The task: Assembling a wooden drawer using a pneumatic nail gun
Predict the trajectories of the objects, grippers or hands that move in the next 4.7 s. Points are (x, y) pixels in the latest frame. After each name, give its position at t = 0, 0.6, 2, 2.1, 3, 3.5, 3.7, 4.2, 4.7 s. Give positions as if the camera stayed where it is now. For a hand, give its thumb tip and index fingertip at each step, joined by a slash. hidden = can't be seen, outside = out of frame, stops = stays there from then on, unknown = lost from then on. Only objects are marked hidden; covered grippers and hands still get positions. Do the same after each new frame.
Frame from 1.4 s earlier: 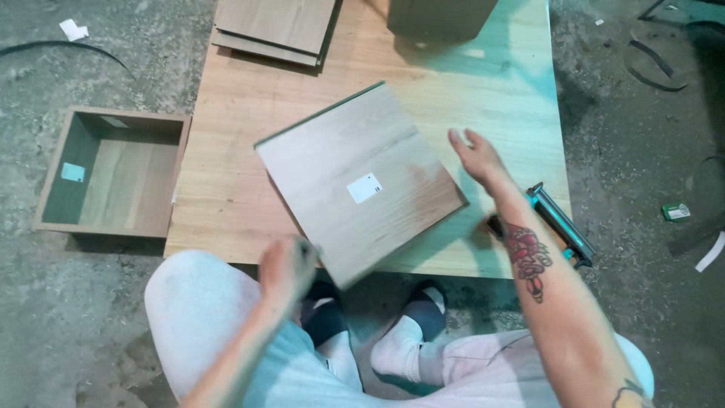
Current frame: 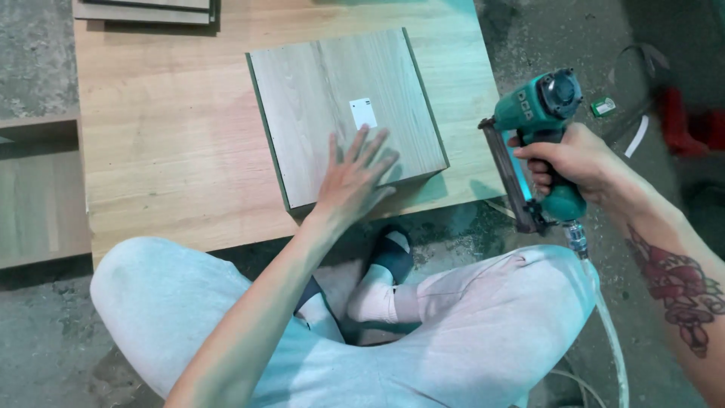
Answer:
wooden drawer with white label: (346, 119) (351, 117) (360, 116) (362, 114) (370, 106) (365, 107) (364, 106) (363, 104) (371, 101)
teal pneumatic nail gun: (537, 142) (494, 179) (492, 180) (493, 179) (485, 177) (483, 169) (484, 166) (484, 161) (460, 167)
left hand: (392, 189)/(398, 150) (403, 181)/(420, 157) (416, 177)/(433, 156) (418, 177)/(434, 156) (391, 184)/(403, 166) (386, 183)/(400, 164) (387, 181)/(402, 163) (386, 179)/(401, 161) (391, 175)/(400, 150)
right hand: (519, 154)/(517, 152) (474, 176)/(479, 189) (478, 177)/(478, 189) (479, 177)/(479, 189) (464, 169)/(470, 182) (464, 164)/(467, 177) (464, 164)/(469, 176) (465, 160)/(468, 174) (442, 163)/(447, 177)

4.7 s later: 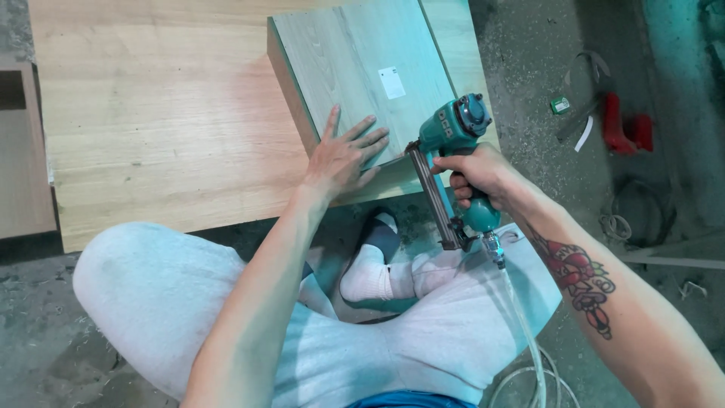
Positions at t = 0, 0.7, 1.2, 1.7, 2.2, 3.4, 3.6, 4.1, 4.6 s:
teal pneumatic nail gun: (453, 164) (452, 166) (440, 168) (422, 169) (419, 164) (482, 157) (475, 156) (467, 153) (487, 165)
left hand: (376, 167)/(387, 142) (374, 170)/(389, 141) (334, 171)/(356, 141) (339, 166)/(361, 139) (340, 169)/(363, 139) (338, 185)/(331, 169) (337, 188)/(331, 169) (336, 183)/(330, 165) (336, 181)/(328, 164)
right hand: (436, 160)/(439, 173) (437, 165)/(437, 181) (421, 165)/(424, 179) (405, 168)/(407, 181) (406, 169)/(411, 186) (462, 168)/(483, 146) (448, 161)/(479, 143) (441, 157)/(472, 145) (478, 170)/(490, 160)

